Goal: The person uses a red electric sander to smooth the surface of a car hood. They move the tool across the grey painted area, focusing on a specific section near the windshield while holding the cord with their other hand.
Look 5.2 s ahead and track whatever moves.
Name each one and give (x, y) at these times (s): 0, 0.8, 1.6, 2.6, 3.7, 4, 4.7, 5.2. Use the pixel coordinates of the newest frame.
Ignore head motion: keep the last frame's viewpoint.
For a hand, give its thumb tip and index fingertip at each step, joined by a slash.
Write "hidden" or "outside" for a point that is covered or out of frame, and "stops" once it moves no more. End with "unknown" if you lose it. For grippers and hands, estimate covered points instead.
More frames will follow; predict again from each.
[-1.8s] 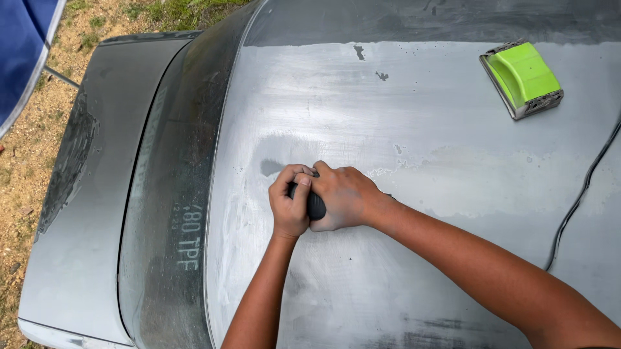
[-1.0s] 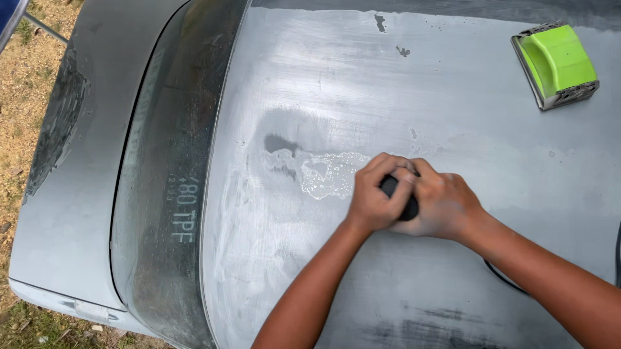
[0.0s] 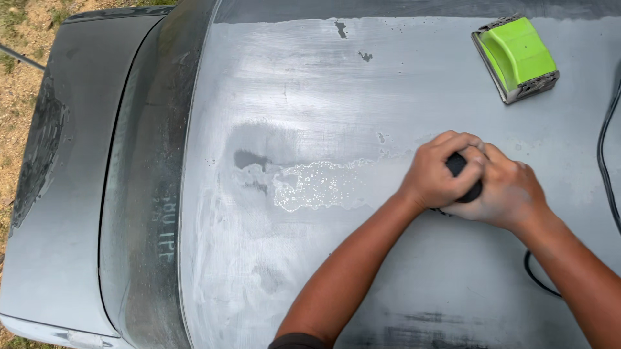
red and black corded electric sander: (464, 180) (347, 168) (405, 128) (392, 95) (396, 97) (394, 95) (395, 96) (397, 104)
left hand: (474, 162)/(480, 148) (342, 146)/(345, 138) (418, 90)/(423, 86) (413, 64)/(415, 61) (419, 68)/(421, 63) (422, 71)/(421, 63) (415, 65)/(414, 61) (418, 78)/(415, 66)
right hand: (448, 199)/(460, 145) (348, 193)/(336, 150) (386, 150)/(406, 104) (377, 109)/(396, 63) (379, 112)/(400, 58) (377, 113)/(401, 65) (380, 114)/(396, 58) (379, 123)/(394, 66)

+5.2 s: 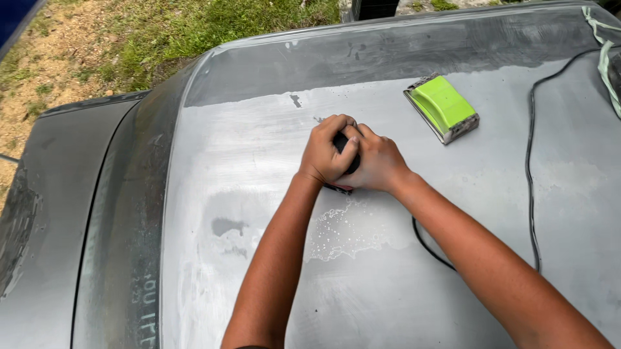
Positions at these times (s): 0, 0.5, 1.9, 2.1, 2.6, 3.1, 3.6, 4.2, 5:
red and black corded electric sander: (346, 161) (348, 165) (325, 244) (295, 272) (330, 237) (354, 203) (376, 208) (388, 227) (344, 238)
left hand: (357, 139)/(353, 130) (357, 142)/(351, 130) (321, 222)/(322, 216) (270, 251)/(279, 241) (351, 208)/(337, 216) (360, 186)/(353, 187) (380, 195)/(374, 194) (396, 223)/(390, 220) (358, 246)/(349, 222)
right hand: (335, 178)/(339, 130) (338, 185)/(337, 134) (317, 265)/(306, 223) (276, 311)/(277, 245) (337, 308)/(338, 241) (491, 183)/(477, 181) (464, 178)/(458, 174) (488, 177)/(470, 172) (453, 186)/(440, 203)

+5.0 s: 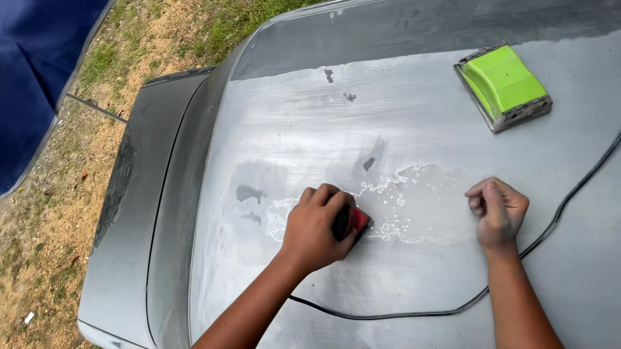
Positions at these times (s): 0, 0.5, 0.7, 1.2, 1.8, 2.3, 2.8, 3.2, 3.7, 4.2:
red and black corded electric sander: (342, 222) (466, 208) (380, 214) (366, 217) (461, 203) (299, 223) (441, 225) (485, 202) (269, 232) (375, 203)
left hand: (355, 233)/(349, 207) (483, 218)/(489, 197) (383, 233)/(386, 209) (366, 236)/(373, 221) (471, 228)/(498, 207) (314, 237)/(313, 227) (466, 246)/(478, 226) (502, 229)/(522, 202) (288, 242)/(290, 224) (399, 217)/(403, 192)
right hand: (488, 183)/(469, 200) (593, 203)/(531, 201) (581, 197)/(525, 196) (521, 169)/(489, 184) (458, 215)/(469, 170) (280, 224)/(289, 200) (462, 215)/(449, 196) (526, 181)/(498, 176) (273, 205)/(274, 207) (395, 175)/(386, 177)

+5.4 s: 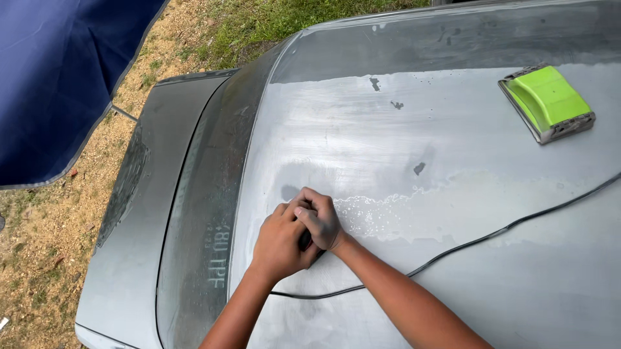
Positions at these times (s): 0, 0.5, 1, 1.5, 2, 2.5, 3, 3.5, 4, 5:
red and black corded electric sander: (301, 236) (487, 227) (370, 229) (339, 230) (541, 235) (333, 229) (343, 211) (489, 240) (300, 217) (486, 216)
left hand: (321, 236)/(314, 222) (529, 247)/(532, 233) (387, 244)/(393, 225) (358, 234)/(357, 219) (582, 259)/(604, 237) (351, 237)/(348, 220) (359, 215)/(353, 195) (539, 260)/(544, 248) (319, 228)/(313, 211) (537, 233)/(546, 221)
right hand: (297, 209)/(297, 214) (537, 210)/(515, 207) (388, 202)/(380, 203) (344, 204)/(339, 206) (608, 224)/(576, 222) (337, 200)/(330, 200) (342, 181)/(334, 187) (547, 236)/(534, 239) (302, 185)/(298, 191) (545, 197)/(532, 207)

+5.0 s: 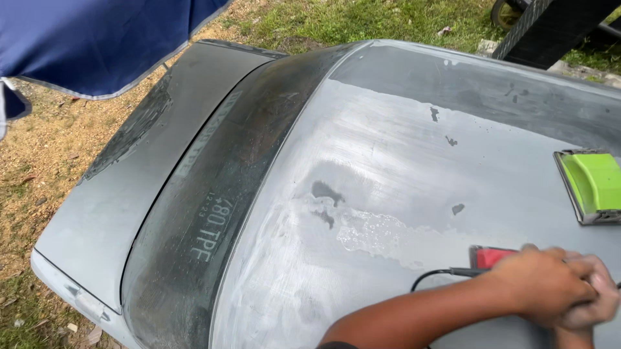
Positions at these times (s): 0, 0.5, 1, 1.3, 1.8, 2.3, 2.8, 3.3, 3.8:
red and black corded electric sander: (522, 277) (336, 210) (460, 244) (560, 330) (411, 240) (463, 254) (588, 312) (408, 246) (551, 287)
left hand: (577, 310)/(587, 302) (346, 215)/(346, 199) (487, 264)/(501, 242) outside (425, 252)/(435, 228) (481, 271)/(487, 246) (618, 345)/outside (422, 260)/(429, 243) (563, 310)/(586, 293)
right hand: (593, 279)/(573, 283) (343, 177)/(337, 183) (502, 229)/(482, 225) outside/(615, 338) (427, 212)/(416, 213) (490, 224)/(470, 225) outside (427, 224)/(419, 228) (598, 279)/(568, 267)

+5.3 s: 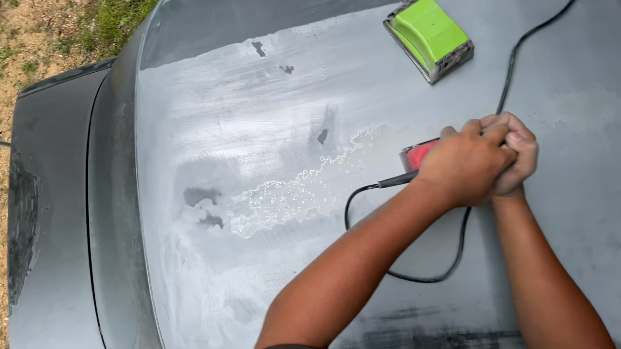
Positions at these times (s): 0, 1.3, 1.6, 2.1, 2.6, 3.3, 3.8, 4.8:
red and black corded electric sander: (452, 161) (396, 141) (454, 125) (271, 189) (313, 169) (462, 126) (238, 220) (437, 152)
left hand: (489, 170)/(506, 151) (415, 151)/(422, 131) (493, 133)/(509, 112) (294, 195)/(293, 176) (332, 173)/(330, 154) (488, 134)/(496, 111) (264, 215)/(259, 200) (468, 168)/(472, 147)
right hand: (507, 134)/(481, 140) (427, 109)/(411, 114) (515, 91)/(501, 105) (279, 155)/(280, 161) (316, 136)/(316, 143) (505, 85)/(491, 94) (234, 186)/(245, 191) (483, 123)/(467, 133)

